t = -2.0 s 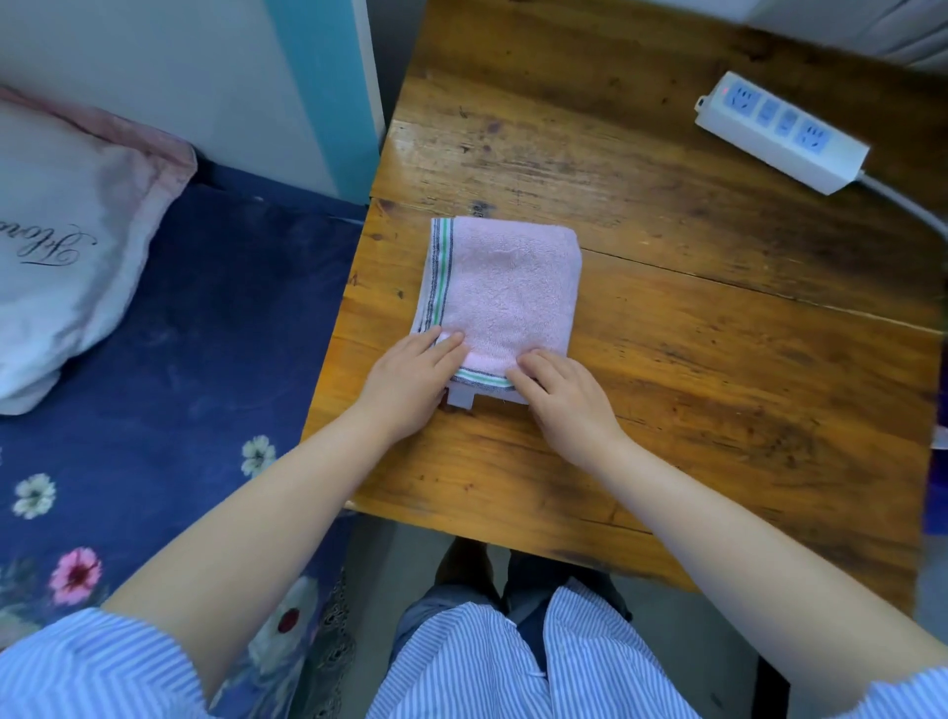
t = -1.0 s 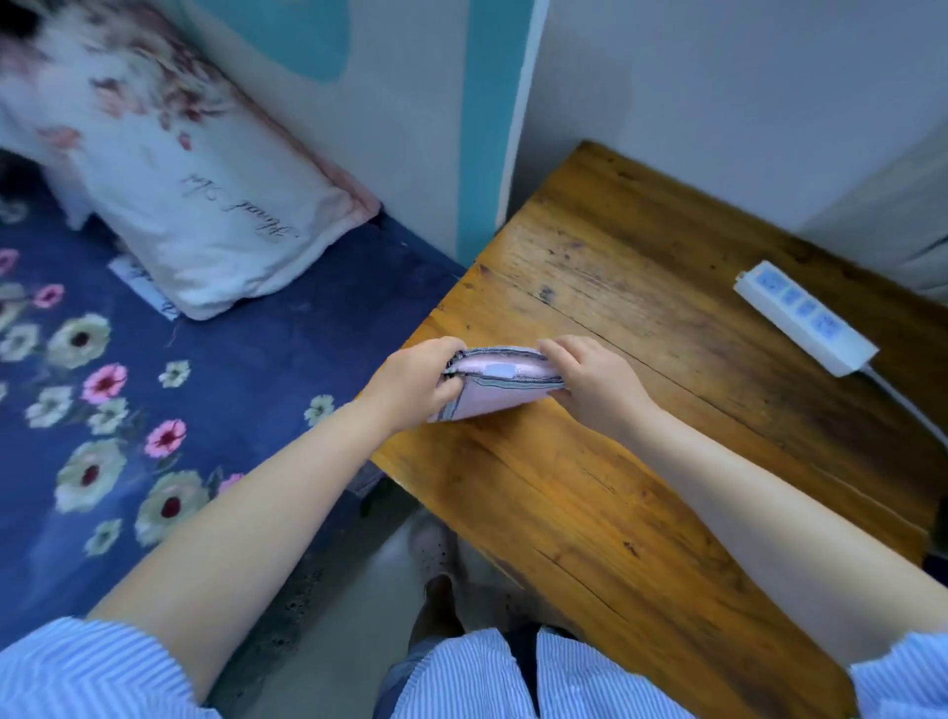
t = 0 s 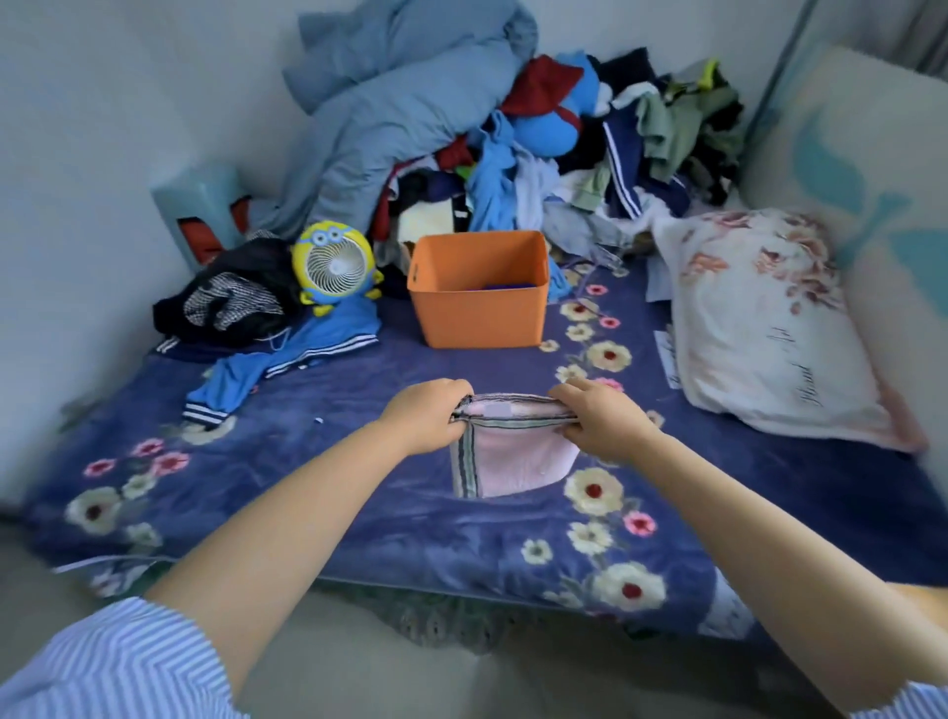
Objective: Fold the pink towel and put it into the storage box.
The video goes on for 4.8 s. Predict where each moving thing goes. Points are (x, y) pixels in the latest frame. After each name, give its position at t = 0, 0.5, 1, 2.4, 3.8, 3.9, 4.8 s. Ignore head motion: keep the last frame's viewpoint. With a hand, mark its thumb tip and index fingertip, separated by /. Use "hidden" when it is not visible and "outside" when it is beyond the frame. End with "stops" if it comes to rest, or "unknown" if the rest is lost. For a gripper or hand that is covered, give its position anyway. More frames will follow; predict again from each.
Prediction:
pink towel: (512, 446) (482, 331) (475, 240) (457, 307) (454, 317) (455, 319) (455, 238)
left hand: (461, 413)/(464, 401) (441, 307)/(443, 295) (443, 225)/(444, 217) (438, 283)/(434, 277) (448, 317)/(438, 307) (448, 318)/(438, 308) (454, 203)/(453, 206)
right hand: (557, 423)/(546, 389) (514, 302)/(510, 277) (501, 222)/(503, 217) (474, 283)/(479, 285) (478, 339)/(471, 325) (474, 340)/(472, 331) (489, 207)/(487, 210)

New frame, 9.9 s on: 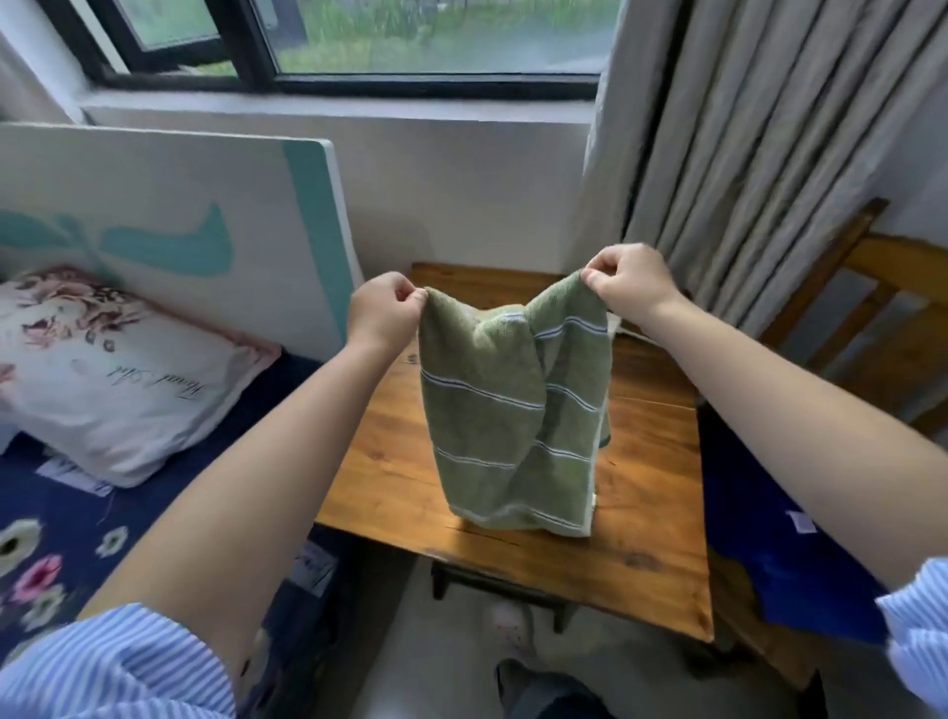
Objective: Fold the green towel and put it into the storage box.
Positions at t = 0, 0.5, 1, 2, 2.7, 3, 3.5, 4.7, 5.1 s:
green striped towel: (515, 408) (441, 285) (405, 360) (416, 400) (415, 395) (413, 394) (415, 311) (425, 425) (428, 431)
left hand: (418, 283)/(416, 295) (339, 184)/(345, 198) (332, 357)/(322, 362) (317, 433)/(317, 443) (310, 425)/(307, 434) (298, 431)/(300, 440) (353, 238)/(361, 239) (298, 466)/(301, 475) (339, 428)/(347, 434)
right hand: (584, 263)/(582, 269) (463, 148)/(465, 153) (435, 380)/(438, 381) (438, 464)/(448, 463) (455, 465)/(454, 473) (505, 468)/(497, 464) (511, 232)/(510, 231) (484, 515)/(472, 518) (507, 478)/(496, 481)

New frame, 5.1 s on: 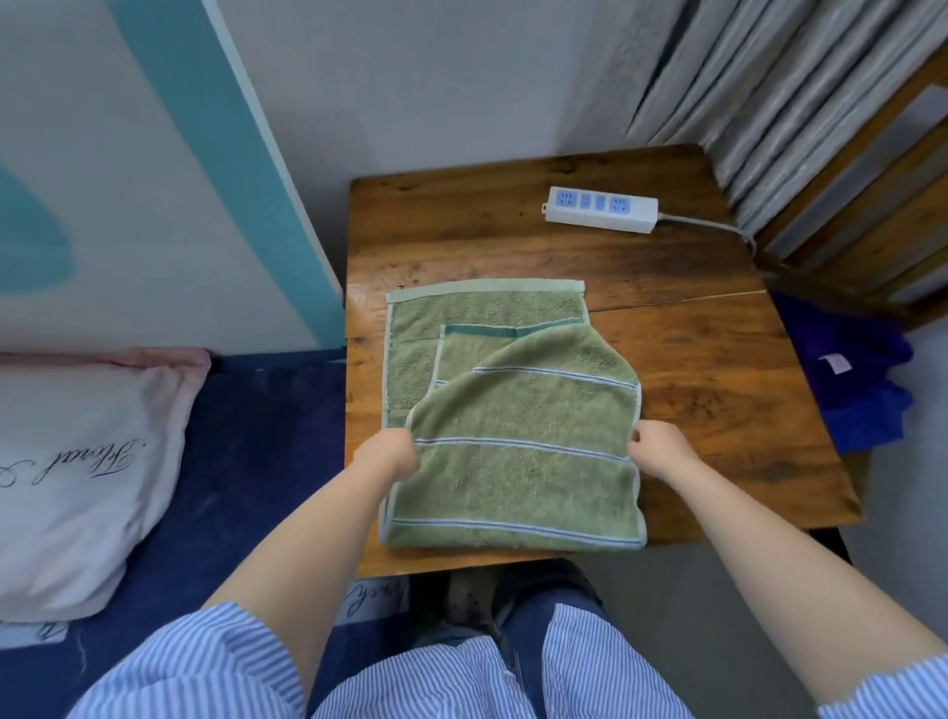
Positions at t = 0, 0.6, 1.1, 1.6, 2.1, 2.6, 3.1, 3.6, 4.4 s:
green striped towel: (511, 415) (519, 412) (517, 403) (493, 379) (491, 382) (495, 392) (497, 368) (506, 203) (516, 259)
left hand: (400, 453)/(404, 453) (457, 319)/(459, 313) (429, 296)/(428, 303) (397, 278)/(395, 285) (398, 289)/(395, 295) (390, 282)/(393, 274) (375, 237)/(353, 245) (343, 164)/(322, 158) (296, 129)/(313, 121)
right hand: (637, 441)/(639, 455) (582, 316)/(566, 309) (595, 335)/(604, 337) (563, 267)/(561, 271) (554, 271)/(556, 271) (574, 259)/(578, 252) (620, 217)/(623, 213) (762, 118)/(745, 111) (757, 109)/(735, 98)

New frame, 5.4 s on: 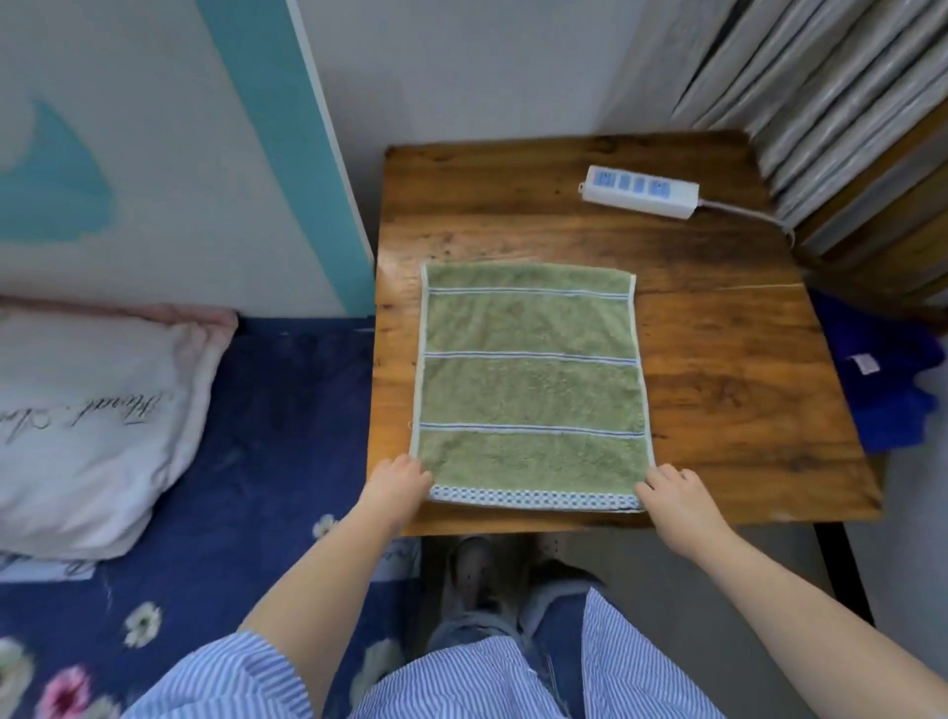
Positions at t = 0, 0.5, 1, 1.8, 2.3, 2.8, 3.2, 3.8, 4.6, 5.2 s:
green striped towel: (530, 385) (527, 396) (527, 396) (527, 396) (527, 396) (532, 374) (538, 386) (539, 404) (536, 417) (533, 422)
left hand: (398, 484)/(414, 476) (418, 378)/(421, 380) (440, 274)/(441, 259) (496, 264)/(492, 239) (457, 256)/(445, 237) (433, 252)/(438, 247) (424, 297)/(425, 294) (414, 402)/(423, 403) (418, 463)/(436, 456) (501, 371)/(494, 342)
right hand: (694, 569)/(665, 528) (641, 367)/(642, 371) (614, 279)/(607, 261) (543, 267)/(537, 240) (603, 258)/(609, 238) (637, 244)/(628, 243) (665, 296)/(651, 296) (693, 452)/(672, 433) (684, 509)/(662, 490) (532, 383)/(527, 351)

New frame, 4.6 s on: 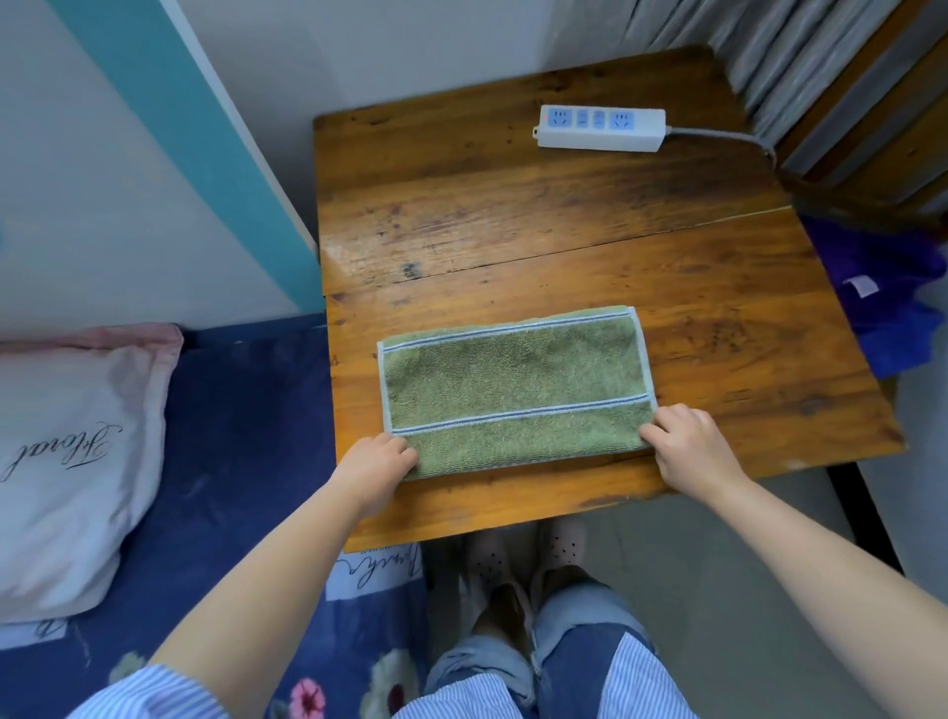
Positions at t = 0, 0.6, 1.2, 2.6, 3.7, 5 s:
green striped towel: (518, 393) (515, 398) (515, 398) (516, 398) (450, 391) (461, 401)
left hand: (390, 463)/(411, 452) (469, 348)/(458, 317) (434, 361)/(405, 328) (511, 396)/(491, 352) (385, 432)/(367, 418) (431, 385)/(402, 350)
right hand: (688, 471)/(663, 454) (505, 357)/(496, 322) (601, 361)/(620, 323) (631, 398)/(646, 384) (450, 457)/(448, 416) (476, 308)/(484, 313)

